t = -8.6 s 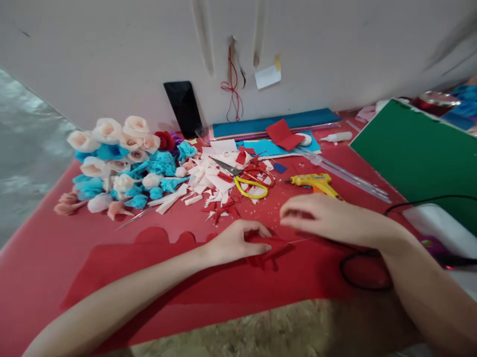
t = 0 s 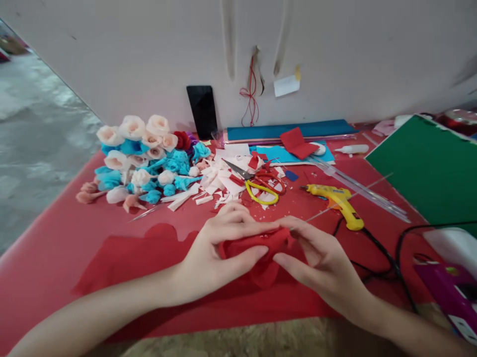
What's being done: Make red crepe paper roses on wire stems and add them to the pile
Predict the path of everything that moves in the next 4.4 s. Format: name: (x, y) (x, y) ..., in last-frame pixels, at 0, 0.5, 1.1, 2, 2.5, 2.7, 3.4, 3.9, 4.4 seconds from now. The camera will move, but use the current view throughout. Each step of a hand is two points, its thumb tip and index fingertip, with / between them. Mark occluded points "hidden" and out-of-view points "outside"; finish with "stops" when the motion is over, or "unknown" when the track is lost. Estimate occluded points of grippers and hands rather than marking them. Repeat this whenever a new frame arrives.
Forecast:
red crepe paper rose on wire stem: (259, 252) (267, 258) (275, 268) (267, 262) (257, 249) (260, 246) (264, 235) (253, 236) (270, 229)
left hand: (268, 248)/(285, 225) (273, 261)/(298, 228) (273, 263)/(294, 243) (264, 270)/(262, 272) (276, 253)/(277, 242) (277, 264)/(278, 232) (271, 245)/(273, 225) (256, 243)/(271, 240) (255, 230)/(276, 200)
right hand: (273, 252)/(274, 231) (288, 263)/(290, 243) (289, 257)/(290, 242) (283, 259)/(281, 246) (276, 254)/(272, 246) (275, 248)/(273, 233) (278, 242)/(275, 232) (274, 232)/(268, 240) (269, 246)/(270, 252)

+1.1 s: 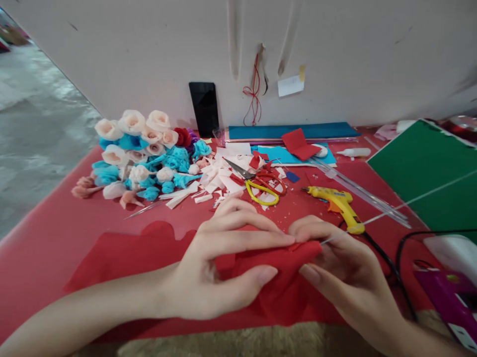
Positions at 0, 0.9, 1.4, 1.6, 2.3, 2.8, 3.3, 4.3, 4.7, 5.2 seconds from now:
red crepe paper rose on wire stem: (277, 273) (270, 266) (258, 252) (261, 249) (266, 238) (254, 238) (272, 231) (300, 276) (296, 286) (285, 299)
left hand: (276, 267)/(298, 247) (266, 275)/(264, 277) (278, 256)/(279, 245) (279, 268)/(280, 235) (272, 247)/(276, 227) (257, 245)/(272, 242) (257, 232)/(280, 201) (265, 236)/(277, 244) (265, 242)/(279, 250) (276, 252)/(295, 283)
right hand: (292, 261)/(294, 246) (286, 263)/(284, 250) (278, 257)/(274, 249) (277, 250)/(275, 236) (280, 244)/(277, 234) (276, 234)/(268, 242) (270, 249)/(270, 255) (294, 246)/(282, 239) (290, 250)/(278, 240) (288, 248)/(269, 244)

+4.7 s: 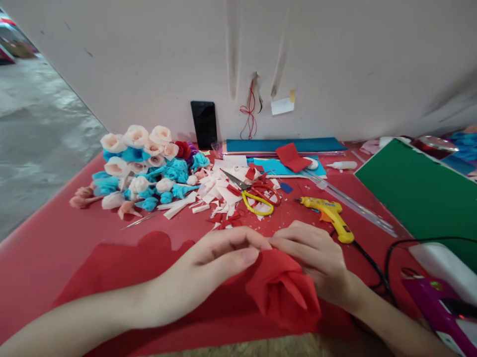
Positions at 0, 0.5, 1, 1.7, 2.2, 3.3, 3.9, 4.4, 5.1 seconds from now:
red crepe paper rose on wire stem: (285, 289) (276, 303) (274, 296) (282, 300) (281, 299) (244, 306) (248, 295) (265, 232) (253, 245)
left hand: (258, 249)/(270, 256) (267, 258)/(283, 285) (260, 259)/(275, 279) (259, 283)/(259, 289) (259, 258)/(247, 271) (269, 287)/(254, 288) (261, 244)/(263, 249) (249, 260)/(271, 220) (254, 266)/(277, 255)
right hand: (281, 257)/(270, 248) (280, 256)/(263, 252) (277, 261)/(259, 255) (286, 270)/(259, 259) (283, 261)/(267, 261) (277, 275)/(262, 281) (276, 269)/(256, 271) (263, 260)/(263, 273) (258, 282)/(254, 304)

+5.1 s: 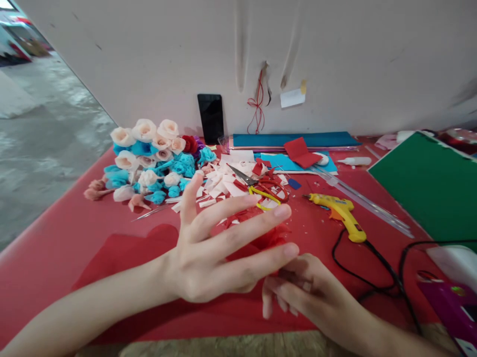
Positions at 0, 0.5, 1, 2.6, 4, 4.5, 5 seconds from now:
red crepe paper rose on wire stem: (262, 241) (302, 272) (305, 271) (276, 255) (123, 76) (132, 85) (127, 72)
left hand: (264, 262)/(289, 252) (266, 261)/(265, 180) (266, 249)/(276, 255) (272, 254)/(281, 236) (117, 71)/(118, 67) (120, 78)/(122, 75) (140, 89)/(132, 73)
right hand: (267, 278)/(263, 300) (280, 268)/(274, 266) unknown

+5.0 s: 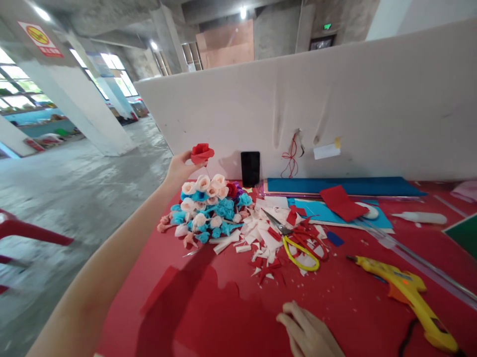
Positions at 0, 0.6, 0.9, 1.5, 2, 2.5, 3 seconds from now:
red crepe paper rose on wire stem: (201, 154) (205, 160) (209, 168) (209, 166) (195, 148) (236, 335) (205, 321)
left hand: (207, 163)/(203, 153) (206, 165)/(204, 159) (209, 168)/(209, 165) (208, 164)/(209, 161) (199, 151)/(200, 145) (229, 319)/(234, 312) (203, 313)/(201, 300)
right hand: (304, 331)/(281, 317) (306, 334)/(281, 317) (305, 330)/(282, 315) (308, 332)/(283, 315) (304, 329)/(282, 316) (281, 327)/(273, 300) (206, 308)/(206, 302)

